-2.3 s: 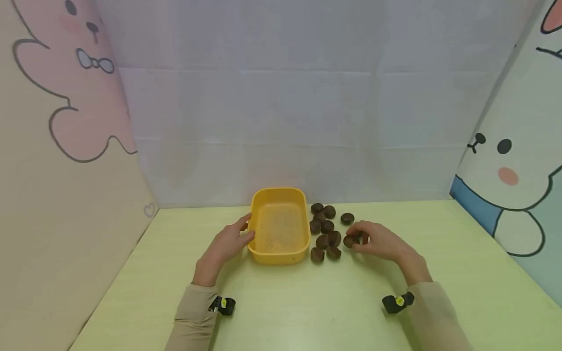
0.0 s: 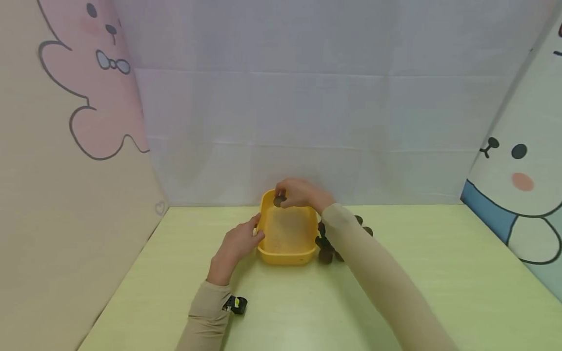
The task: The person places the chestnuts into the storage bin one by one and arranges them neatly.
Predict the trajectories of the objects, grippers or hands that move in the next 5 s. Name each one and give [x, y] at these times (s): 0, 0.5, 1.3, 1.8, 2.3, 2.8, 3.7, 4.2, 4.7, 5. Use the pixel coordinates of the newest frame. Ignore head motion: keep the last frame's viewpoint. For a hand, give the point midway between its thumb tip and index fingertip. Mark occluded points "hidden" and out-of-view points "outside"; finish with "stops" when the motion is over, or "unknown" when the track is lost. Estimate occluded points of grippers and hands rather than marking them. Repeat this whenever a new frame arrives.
right hand: [277, 201] [273, 204] [277, 205] [289, 194] [315, 204] [327, 220] [340, 238] [341, 243] [344, 243] [345, 239]

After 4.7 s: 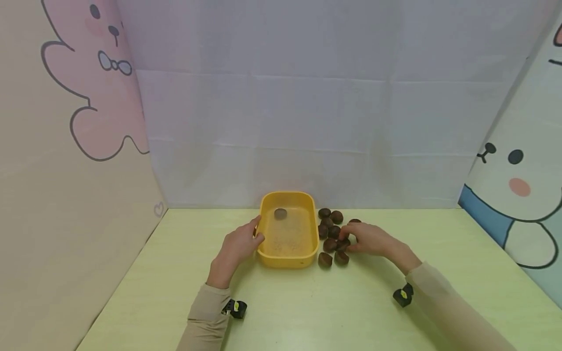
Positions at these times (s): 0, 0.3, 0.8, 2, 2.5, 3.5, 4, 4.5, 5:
brown chestnut: [330, 245] [330, 245] [330, 245] [330, 245] [329, 249] [330, 242] [321, 215] [305, 207] [290, 205]
brown chestnut: [342, 245] [343, 242] [336, 228] hidden hidden hidden [344, 247] stops
right hand: [344, 246] [345, 242] [334, 231] [328, 245] [325, 250] [327, 242] [319, 216] [303, 208] [287, 206]

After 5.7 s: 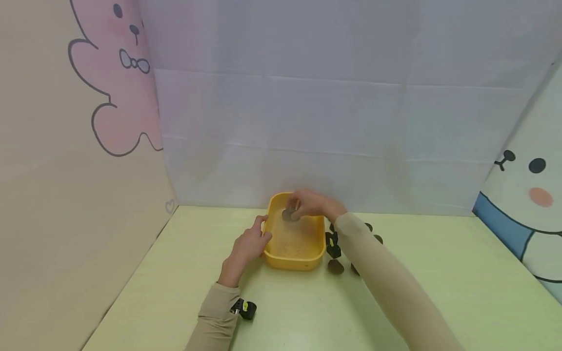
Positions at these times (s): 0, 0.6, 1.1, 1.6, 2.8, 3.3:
right hand: [289, 215] [288, 222] [298, 211] [310, 210] [327, 236] [327, 241]

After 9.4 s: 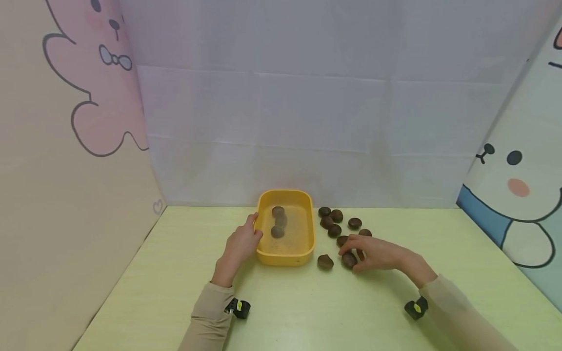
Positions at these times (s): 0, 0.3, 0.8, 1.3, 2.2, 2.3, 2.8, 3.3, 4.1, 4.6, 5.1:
brown chestnut: [349, 260] [347, 252] [337, 236] [317, 225] [285, 230] [284, 231] [279, 238] [277, 244] stops
right hand: [346, 262] [343, 254] [333, 238] [312, 230] [281, 236] [279, 239] [277, 245] [280, 238] [307, 236] [320, 243] [323, 258]

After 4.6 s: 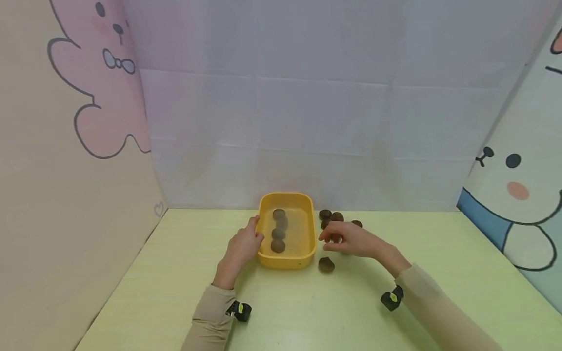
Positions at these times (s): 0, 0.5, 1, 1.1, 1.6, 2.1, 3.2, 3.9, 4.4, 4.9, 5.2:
brown chestnut: [326, 264] [326, 264] [327, 267] [328, 266] [326, 241] [313, 221] [292, 203] [290, 212] stops
right hand: [320, 245] [324, 260] [326, 268] [327, 266] [326, 242] [312, 223] [291, 205] [290, 213] stops

